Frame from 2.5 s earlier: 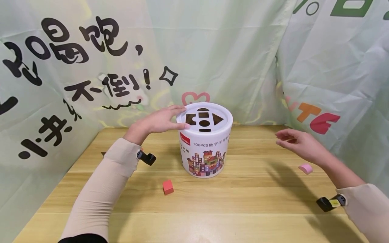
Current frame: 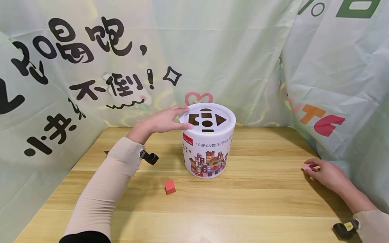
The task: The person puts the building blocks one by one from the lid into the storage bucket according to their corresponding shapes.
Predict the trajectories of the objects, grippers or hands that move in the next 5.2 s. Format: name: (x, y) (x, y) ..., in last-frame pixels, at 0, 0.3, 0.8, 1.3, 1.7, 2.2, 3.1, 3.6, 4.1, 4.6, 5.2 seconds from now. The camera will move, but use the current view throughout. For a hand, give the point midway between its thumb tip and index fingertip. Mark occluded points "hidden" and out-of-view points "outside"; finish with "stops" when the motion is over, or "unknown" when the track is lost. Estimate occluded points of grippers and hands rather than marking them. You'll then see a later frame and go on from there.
pink semicircle block: (307, 167) (305, 166) (293, 155) (280, 137) (269, 125) (255, 111) (222, 103) (211, 102) (205, 106) hidden hidden
right hand: (309, 169) (306, 168) (295, 156) (281, 138) (271, 125) (257, 110) (225, 101) (213, 101) (207, 104) (212, 103) (222, 107)

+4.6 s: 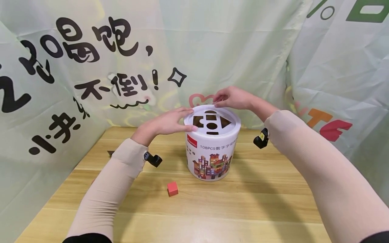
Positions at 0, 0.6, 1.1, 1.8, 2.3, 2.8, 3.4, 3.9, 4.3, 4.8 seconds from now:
right hand: (218, 105) (228, 109) (233, 116) (239, 120) (238, 122) stops

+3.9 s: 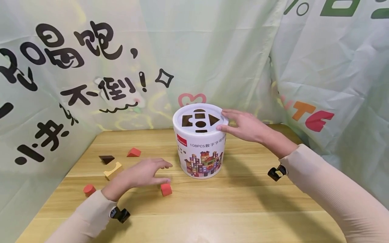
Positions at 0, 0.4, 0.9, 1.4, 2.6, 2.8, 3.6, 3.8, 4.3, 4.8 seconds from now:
red cube block: (166, 189) (166, 189) (165, 187) (167, 176) (184, 126) (188, 119) (198, 109) (200, 112) (200, 113) hidden
left hand: (174, 174) (175, 186) (172, 191) (175, 176) (192, 126) (195, 119) (205, 108) (206, 110) (207, 114) (197, 110)

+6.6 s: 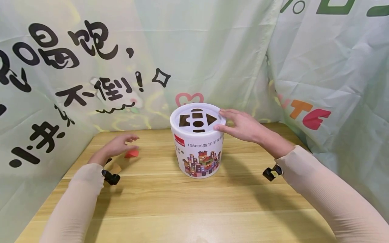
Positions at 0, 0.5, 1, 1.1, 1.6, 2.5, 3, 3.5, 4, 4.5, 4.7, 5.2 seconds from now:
red triangle block: (132, 153) (133, 153) (135, 154) (135, 154) (136, 155) (140, 147) (146, 134) (157, 119) (177, 111) (198, 110) (204, 110) (212, 114)
left hand: (141, 143) (135, 152) (135, 155) (136, 155) (140, 158) (143, 149) (149, 134) (161, 117) (181, 110) (203, 109) (209, 111) (216, 115)

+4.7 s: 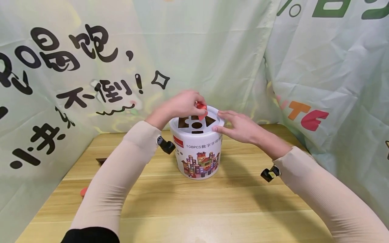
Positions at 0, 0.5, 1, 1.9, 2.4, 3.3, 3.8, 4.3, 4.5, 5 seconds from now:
red triangle block: (202, 111) (209, 115) hidden hidden hidden hidden hidden hidden hidden hidden
left hand: (207, 113) (214, 116) (218, 118) (194, 116) (168, 128) (131, 156) (119, 167) (117, 171) (121, 170) (120, 168)

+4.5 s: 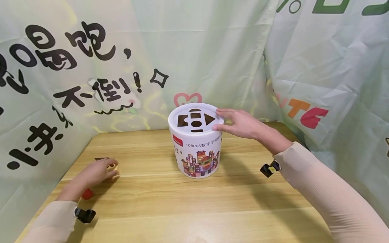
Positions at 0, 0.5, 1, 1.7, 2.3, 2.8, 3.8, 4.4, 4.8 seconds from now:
yellow arch block: (112, 169) (113, 169) (118, 167) (130, 146) (144, 127) (160, 112) (181, 116) hidden hidden
left hand: (120, 170) (119, 168) (124, 166) (138, 146) (151, 127) (167, 113) (188, 114) (190, 120) (186, 119)

